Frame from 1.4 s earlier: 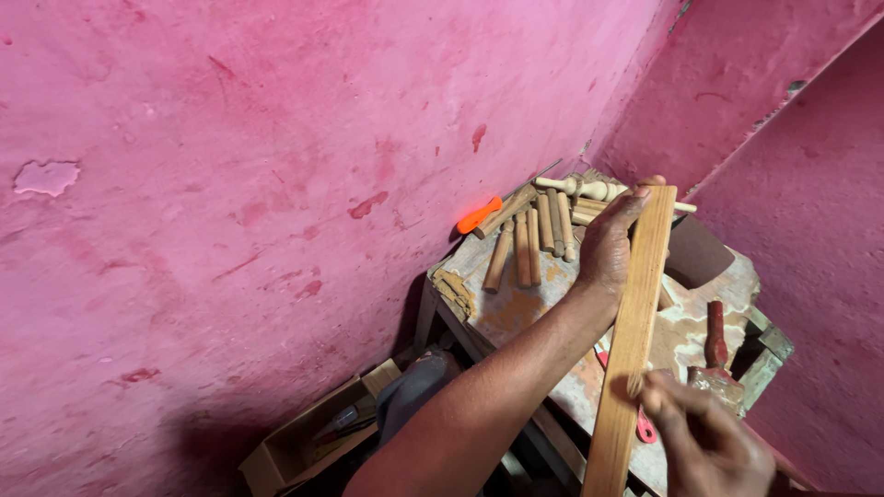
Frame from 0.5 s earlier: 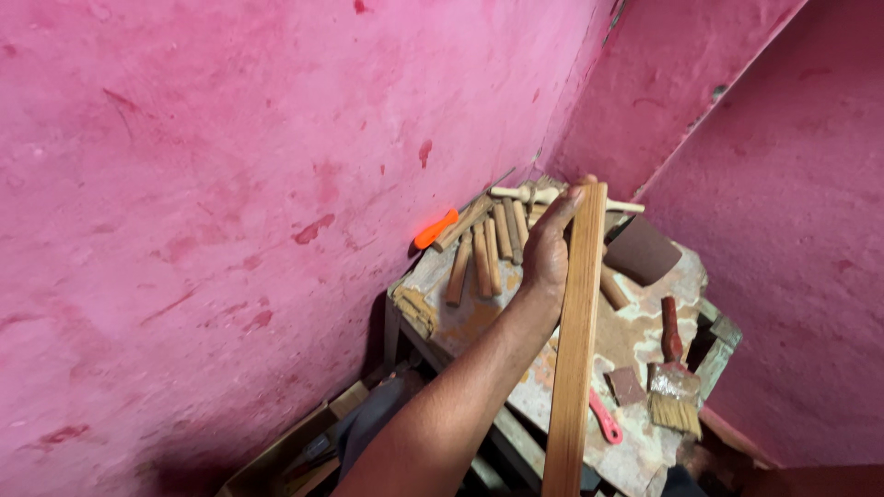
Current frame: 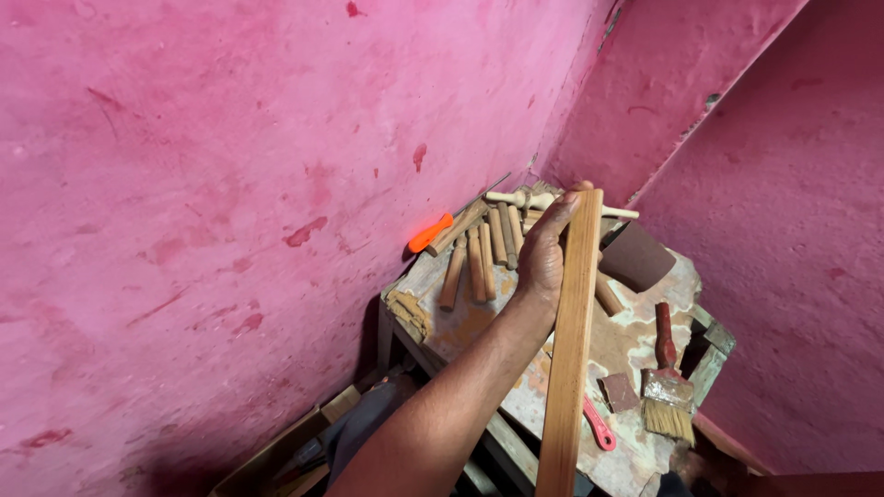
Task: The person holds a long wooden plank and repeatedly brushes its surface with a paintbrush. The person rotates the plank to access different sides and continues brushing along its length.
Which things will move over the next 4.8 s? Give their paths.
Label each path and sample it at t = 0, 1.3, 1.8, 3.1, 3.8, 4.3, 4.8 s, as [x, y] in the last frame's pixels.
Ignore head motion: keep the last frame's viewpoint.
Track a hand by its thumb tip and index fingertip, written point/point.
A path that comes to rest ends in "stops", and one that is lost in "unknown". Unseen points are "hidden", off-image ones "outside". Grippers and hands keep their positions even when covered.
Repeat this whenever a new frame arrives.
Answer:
small folded piece of sandpaper: hidden [580, 425] [574, 395] [584, 378] [585, 374] [585, 346] [577, 349]
left hand: [570, 197]/[587, 188] [574, 203]/[585, 199] [566, 202]/[579, 199] [573, 206]/[588, 202] stops
right hand: [655, 450]/[635, 430] [586, 430]/[586, 416] [586, 409]/[581, 407] [591, 386]/[588, 393] [592, 380]/[591, 387] [598, 351]/[593, 353] [593, 352]/[589, 346]

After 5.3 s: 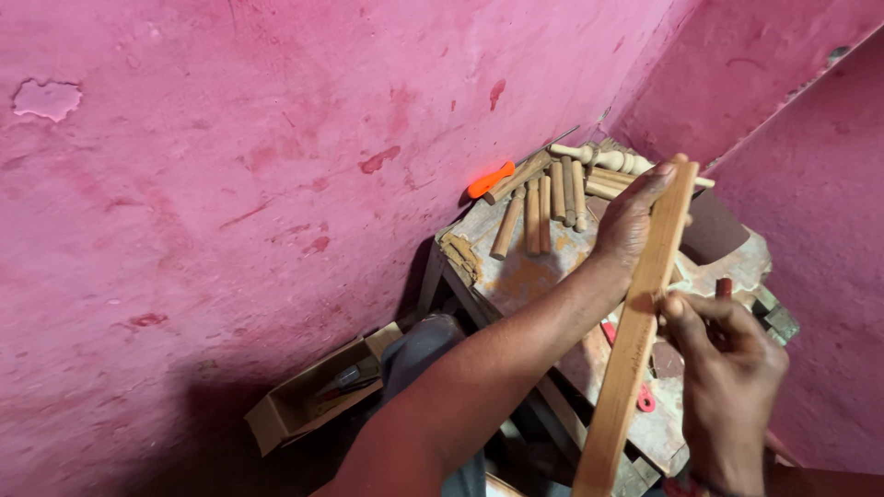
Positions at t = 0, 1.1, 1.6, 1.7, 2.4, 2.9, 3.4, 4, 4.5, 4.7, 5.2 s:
small folded piece of sandpaper: [662, 300] [629, 402] [630, 395] [626, 426] [629, 438] [645, 347] [663, 284] [653, 302] [651, 341] [651, 305] [654, 306]
right hand: [676, 309]/[673, 305] [645, 400]/[647, 399] [641, 406]/[642, 405] [636, 422]/[638, 424] [638, 433]/[641, 440] [659, 357]/[656, 361] [678, 288]/[678, 286] [671, 307]/[668, 305] [662, 347]/[660, 350] [665, 310]/[664, 309] [668, 311]/[669, 308]

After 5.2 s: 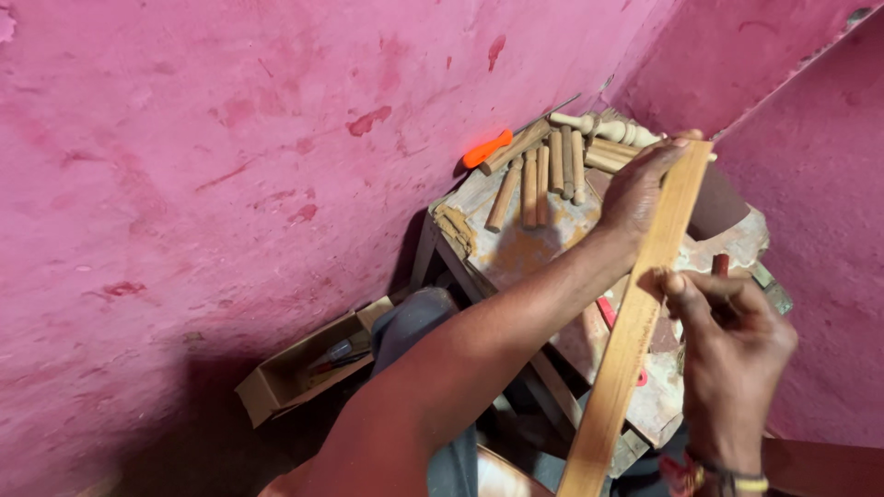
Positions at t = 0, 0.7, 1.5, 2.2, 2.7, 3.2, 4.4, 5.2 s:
long wooden plank: [638, 315] [638, 314] [631, 307] [626, 293] [634, 292] [640, 291] [664, 272] [615, 278]
small folded piece of sandpaper: [663, 277] [660, 278] [650, 292] [650, 240] [682, 161] [684, 182] [739, 235] [650, 277]
left hand: [680, 143]/[699, 138] [683, 138]/[696, 133] [681, 124]/[690, 138] [664, 113]/[678, 120] [677, 117]/[686, 118] [681, 123]/[690, 127] [722, 142]/[731, 90] [691, 123]/[678, 102]
right hand: [677, 284]/[679, 280] [678, 283]/[680, 281] [664, 298]/[665, 296] [666, 244]/[664, 246] [698, 158]/[698, 162] [705, 178]/[702, 184] [765, 240]/[746, 234] [670, 283]/[657, 273]

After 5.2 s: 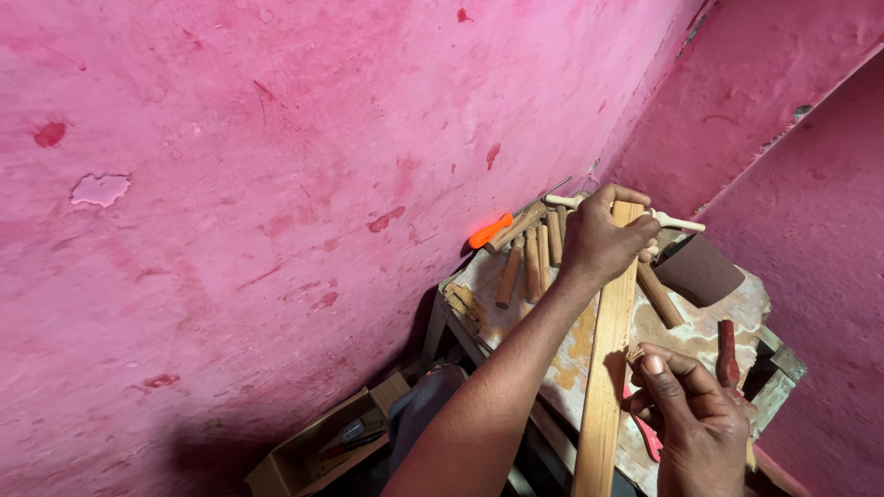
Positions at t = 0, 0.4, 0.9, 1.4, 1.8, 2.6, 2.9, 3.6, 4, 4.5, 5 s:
small folded piece of sandpaper: [637, 356] [636, 355] [633, 365] [676, 376] [674, 381] [650, 363] [639, 363] [631, 367] [629, 367] [627, 382] [635, 334]
left hand: [654, 220]/[641, 202] [664, 221]/[651, 193] [653, 197]/[644, 198] [652, 202]/[640, 216] [651, 203]/[641, 217] [651, 201]/[643, 212] [654, 200]/[644, 211] [641, 197]/[644, 212] stops
right hand: [654, 362]/[642, 352] [652, 364]/[639, 355] [645, 374]/[636, 365] [695, 385]/[679, 373] [692, 379]/[682, 345] [670, 368]/[659, 357] [669, 360]/[642, 368] [651, 371]/[648, 361] [647, 369]/[643, 356] [642, 388]/[637, 383] [646, 336]/[644, 334]

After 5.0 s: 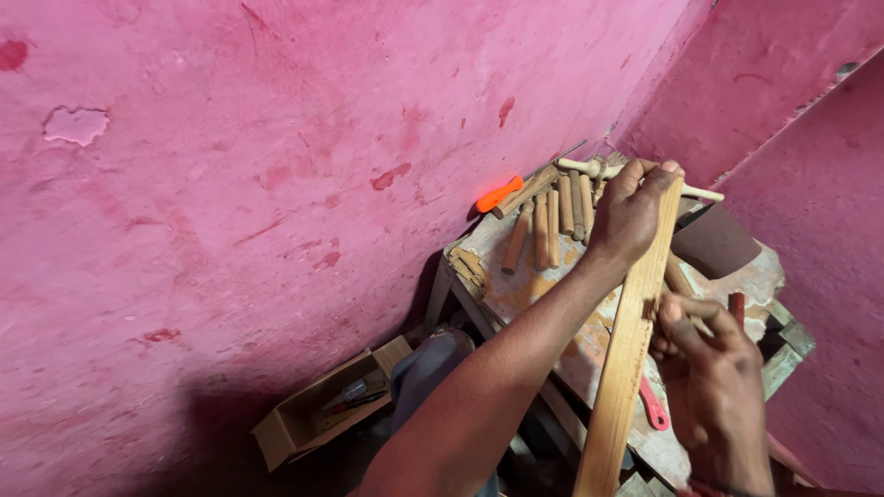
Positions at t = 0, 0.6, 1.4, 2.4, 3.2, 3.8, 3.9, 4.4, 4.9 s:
long wooden plank: [630, 337] [637, 342] [644, 331] [664, 324] [650, 327] [651, 328] [655, 330] [655, 320] [659, 324]
small folded piece of sandpaper: [658, 308] [672, 279] [661, 349] [691, 263] [683, 278] [687, 278] [678, 322] [691, 269] [715, 206]
left hand: [671, 164]/[678, 181] [674, 172]/[686, 185] [671, 171]/[690, 183] [687, 165]/[704, 175] [673, 166]/[693, 186] [673, 174]/[699, 192] [675, 175]/[701, 190] [680, 163]/[705, 179] [677, 172]/[708, 184]
right hand: [670, 310]/[668, 308] [686, 282]/[686, 280] [679, 343]/[674, 345] [705, 269]/[702, 262] [700, 281]/[689, 287] [701, 286]/[693, 291] [688, 318]/[682, 321] [701, 275]/[693, 272] [727, 211]/[718, 209]

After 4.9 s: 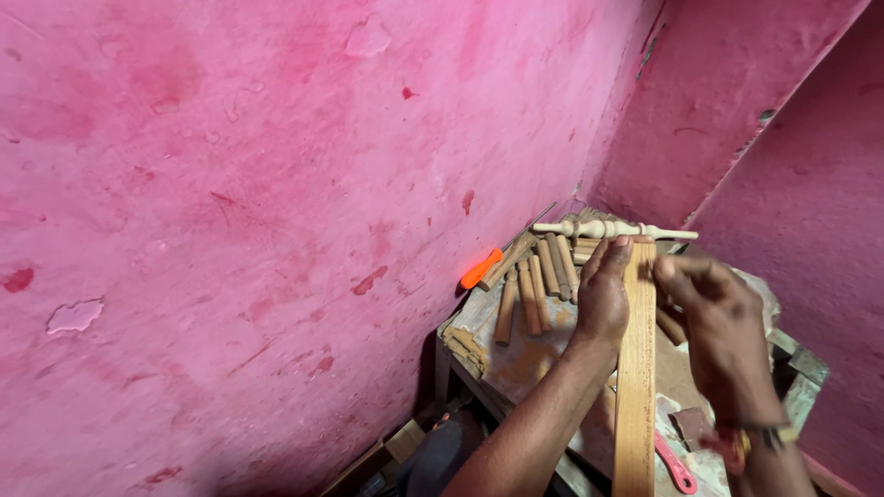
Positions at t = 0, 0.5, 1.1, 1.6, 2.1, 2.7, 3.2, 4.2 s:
long wooden plank: [635, 384] [641, 395] [638, 392] [637, 386] [643, 384] [647, 383] [655, 379] [636, 383]
small folded piece of sandpaper: [655, 266] [653, 258] [653, 256] [656, 287] [659, 335] [661, 312] [666, 328] [658, 358]
left hand: [617, 238]/[647, 244] [627, 245]/[656, 248] [623, 243]/[644, 246] [620, 241]/[643, 240] [625, 240]/[649, 243] [632, 242]/[654, 245] [637, 233]/[658, 236] [628, 231]/[646, 238]
right hand: [665, 270]/[659, 267] [670, 257]/[665, 253] [667, 257]/[661, 256] [674, 291]/[665, 290] [667, 336]/[664, 340] [672, 319]/[673, 318] [677, 327]/[677, 316] [662, 370]/[669, 343]

